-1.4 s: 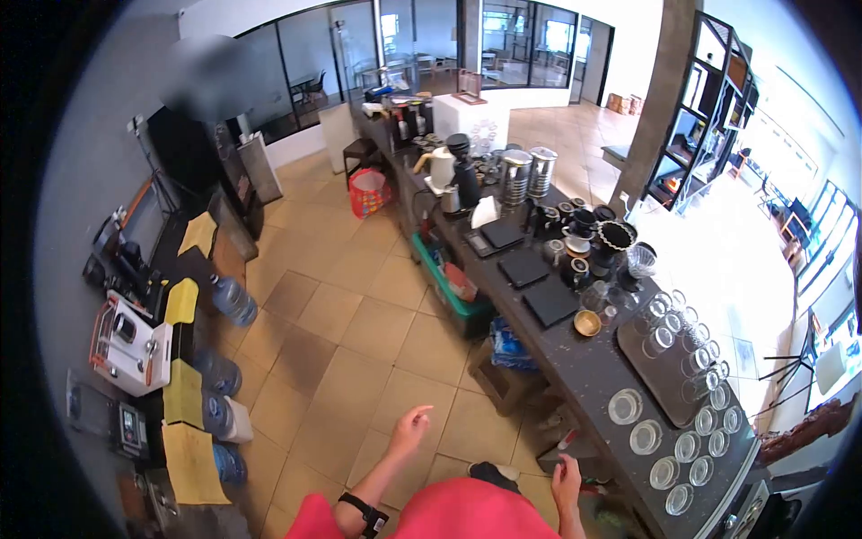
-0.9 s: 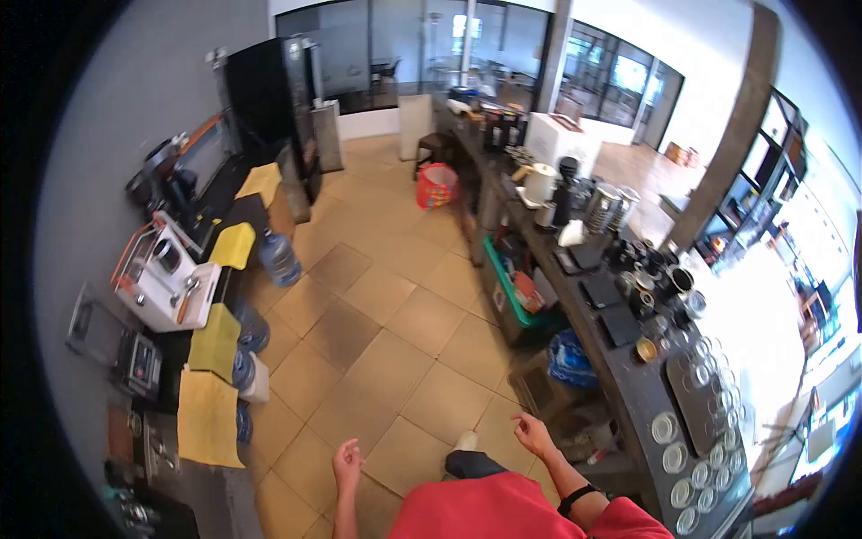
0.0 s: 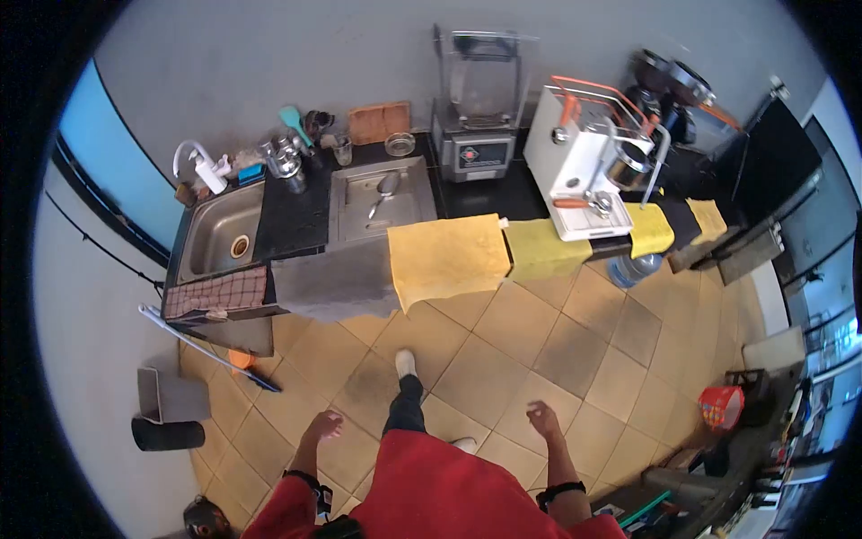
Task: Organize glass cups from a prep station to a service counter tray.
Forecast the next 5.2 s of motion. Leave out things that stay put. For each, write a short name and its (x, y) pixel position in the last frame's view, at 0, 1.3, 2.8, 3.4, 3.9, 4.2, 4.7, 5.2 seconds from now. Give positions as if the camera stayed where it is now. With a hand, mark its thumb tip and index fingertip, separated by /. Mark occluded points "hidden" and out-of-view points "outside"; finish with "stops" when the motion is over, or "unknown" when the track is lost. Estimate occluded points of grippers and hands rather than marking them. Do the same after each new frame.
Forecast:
round clear glass dish: (400, 144) (393, 141) (440, 247) (541, 518) outside outside outside outside
left hand: (342, 415)/(341, 414) (277, 263)/(279, 261) (424, 290)/(455, 233) (503, 515)/(570, 504) outside outside outside outside
right hand: (527, 408)/(528, 401) (384, 153)/(404, 127) (421, 263)/(471, 242) (515, 510)/(567, 501) outside outside outside outside

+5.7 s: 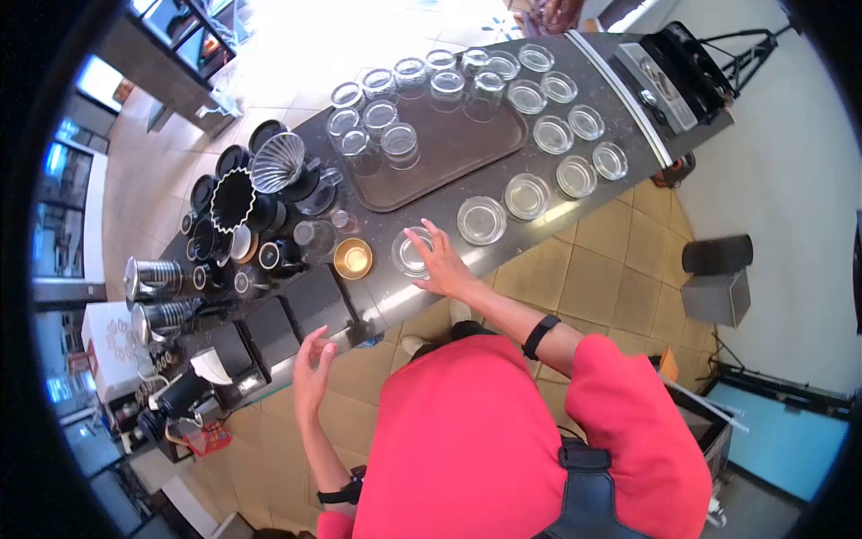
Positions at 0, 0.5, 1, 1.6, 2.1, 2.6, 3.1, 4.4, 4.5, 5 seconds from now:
left hand: (331, 343)/(326, 326) (309, 346)/(306, 327) (302, 348)/(300, 329) (304, 353)/(302, 334) (303, 354)/(302, 335) (302, 351)/(301, 331) (340, 335)/(349, 332) (450, 265)/(432, 248) (463, 272)/(450, 279) (534, 221)/(516, 238)
right hand: (418, 279)/(409, 226) (407, 275)/(425, 224) (410, 273)/(425, 224) (407, 272)/(418, 222) (409, 269)/(414, 219) (409, 279)/(407, 230) (509, 364)/(512, 356) (585, 339)/(583, 334) (591, 334)/(590, 331) (620, 300)/(618, 295)

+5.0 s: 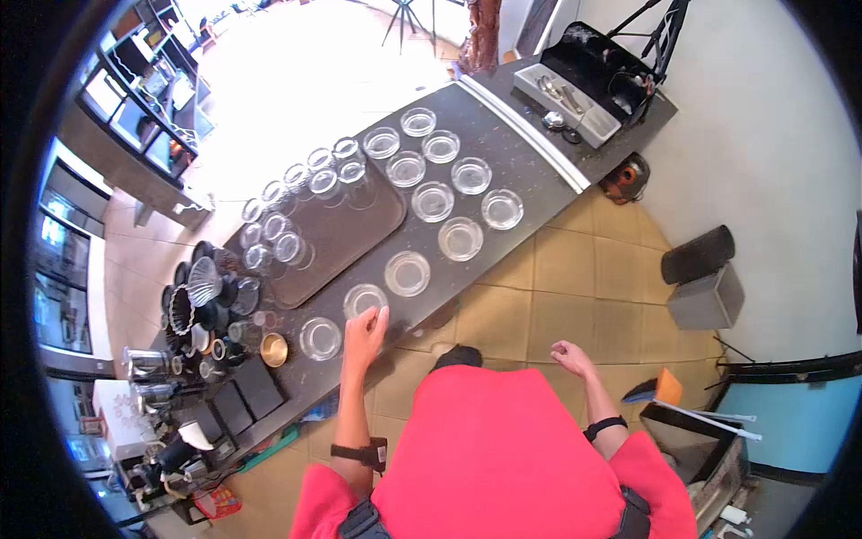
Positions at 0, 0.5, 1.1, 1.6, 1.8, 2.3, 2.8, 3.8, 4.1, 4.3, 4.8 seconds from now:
round clear glass dish: (459, 239) (459, 239) (461, 237) (460, 236) (461, 235) (501, 216) (500, 220) (510, 139) (492, 129) (484, 127) (482, 121)
round clear glass dish: (502, 209) (502, 209) (499, 208) (516, 194) (517, 145) (464, 107) (452, 103) stops
left hand: (385, 306)/(374, 323) (455, 255)/(449, 229) (481, 244)/(449, 214) (480, 238)/(442, 215) (484, 239)/(445, 218) (521, 222)/(487, 195) (519, 227)/(487, 200) (524, 153)/(501, 119) (506, 143)/(475, 116) (496, 139)/(467, 113) (496, 133)/(465, 110)
right hand: (551, 351)/(552, 344) (562, 266)/(565, 252) (501, 223)/(493, 187) (521, 208)/(515, 178) (519, 156)/(521, 132) (460, 116)/(460, 86) (448, 113)/(449, 85) (524, 120)/(518, 105) (560, 152)/(551, 141) (569, 158)/(560, 148) (575, 159)/(566, 151)

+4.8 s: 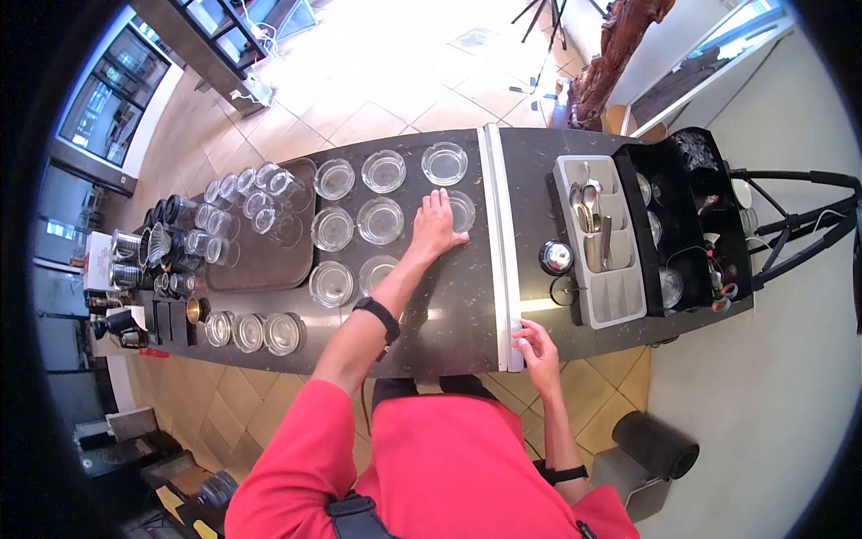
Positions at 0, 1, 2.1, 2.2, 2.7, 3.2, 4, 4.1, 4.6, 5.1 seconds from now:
round clear glass dish: (248, 331) (248, 331) (248, 331) (247, 330) (247, 331) (252, 337) (401, 350) (417, 350) (450, 342) (461, 337)
round clear glass dish: (282, 333) (282, 333) (282, 333) (282, 333) (281, 333) (340, 342) (449, 273) stops
left hand: (465, 235)/(442, 185) (461, 233)/(431, 181) (263, 347)/(243, 305) (261, 348)/(244, 305) (260, 346)/(244, 309) (263, 352)/(248, 315) (407, 376)/(410, 324) (422, 377)/(431, 326) (448, 369)/(467, 323) (461, 360)/(479, 316)
right hand: (521, 339)/(522, 319) (504, 337)/(502, 317) (293, 361)/(279, 328) (289, 358)/(270, 320) (282, 354)/(263, 308) (327, 365)/(341, 313) (441, 297)/(445, 242) (440, 295)/(443, 241) (440, 295)/(441, 240) (446, 299)/(457, 240)

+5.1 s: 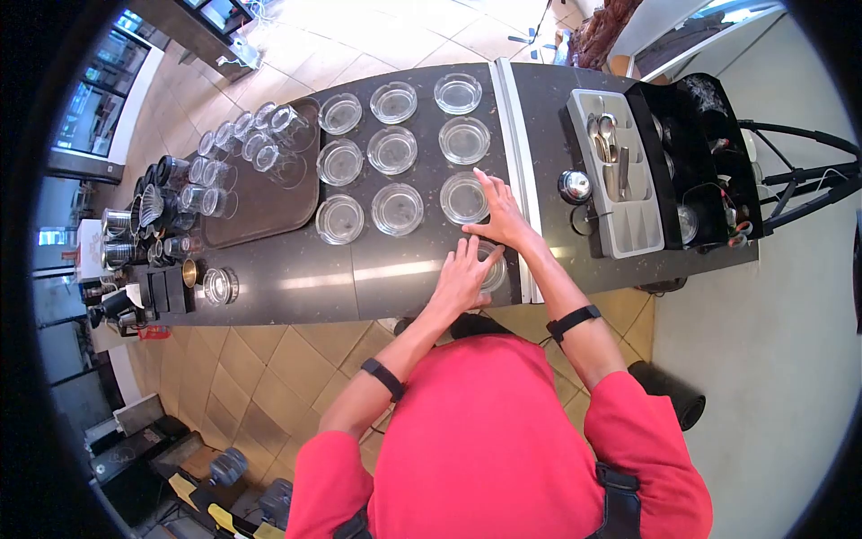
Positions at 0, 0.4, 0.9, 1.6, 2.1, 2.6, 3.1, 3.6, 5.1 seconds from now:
left hand: (483, 292)/(502, 243) (480, 296)/(484, 239) (481, 292)/(469, 231) (487, 293)/(468, 230) (411, 231)/(386, 177) (411, 233)/(387, 174) (418, 233)/(390, 173) (415, 160)/(386, 117) (238, 294)/(211, 279)
right hand: (466, 227)/(476, 164) (463, 225)/(478, 165) (465, 226)/(484, 165) (462, 224)/(483, 167) (462, 226)/(487, 167) (461, 225)/(487, 167) (462, 224)/(488, 165) (460, 226)/(489, 164) (446, 259)/(489, 218)

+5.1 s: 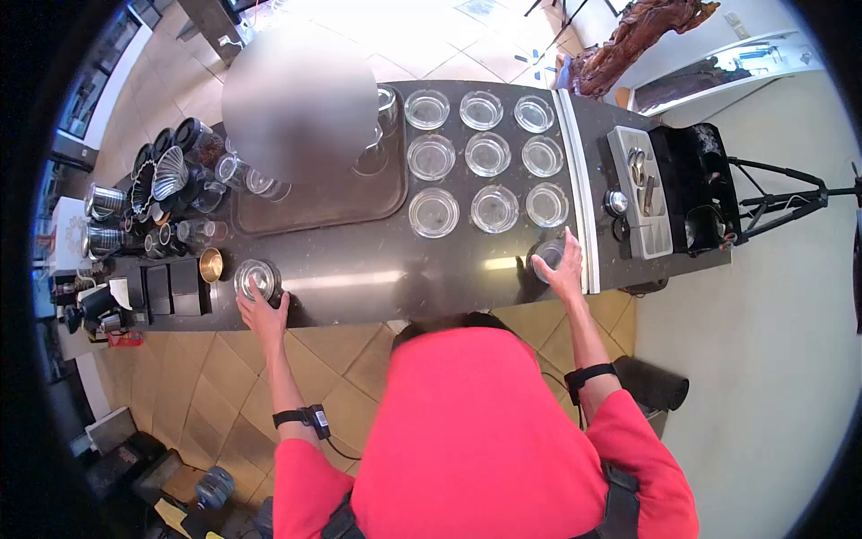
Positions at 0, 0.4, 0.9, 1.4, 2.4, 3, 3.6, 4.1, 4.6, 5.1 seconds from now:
round clear glass dish: (256, 280) (254, 280) (332, 284) (499, 278) (507, 268) stops
left hand: (283, 292)/(248, 272) (278, 281)/(237, 265) (346, 297)/(320, 272) (499, 301)/(497, 269) (514, 291)/(499, 241) (514, 291)/(492, 238) (514, 293)/(490, 240) (509, 302)/(480, 246) (371, 399)/(370, 393) (390, 490)/(393, 485)
right hand: (533, 256)/(569, 224) (531, 267)/(575, 236) (534, 267)/(577, 239) (554, 277)/(579, 245) (559, 277)/(576, 240) (553, 286)/(573, 239) (552, 285)/(571, 238) (553, 284)/(570, 237) (551, 301)/(546, 295) (487, 351)/(489, 348)

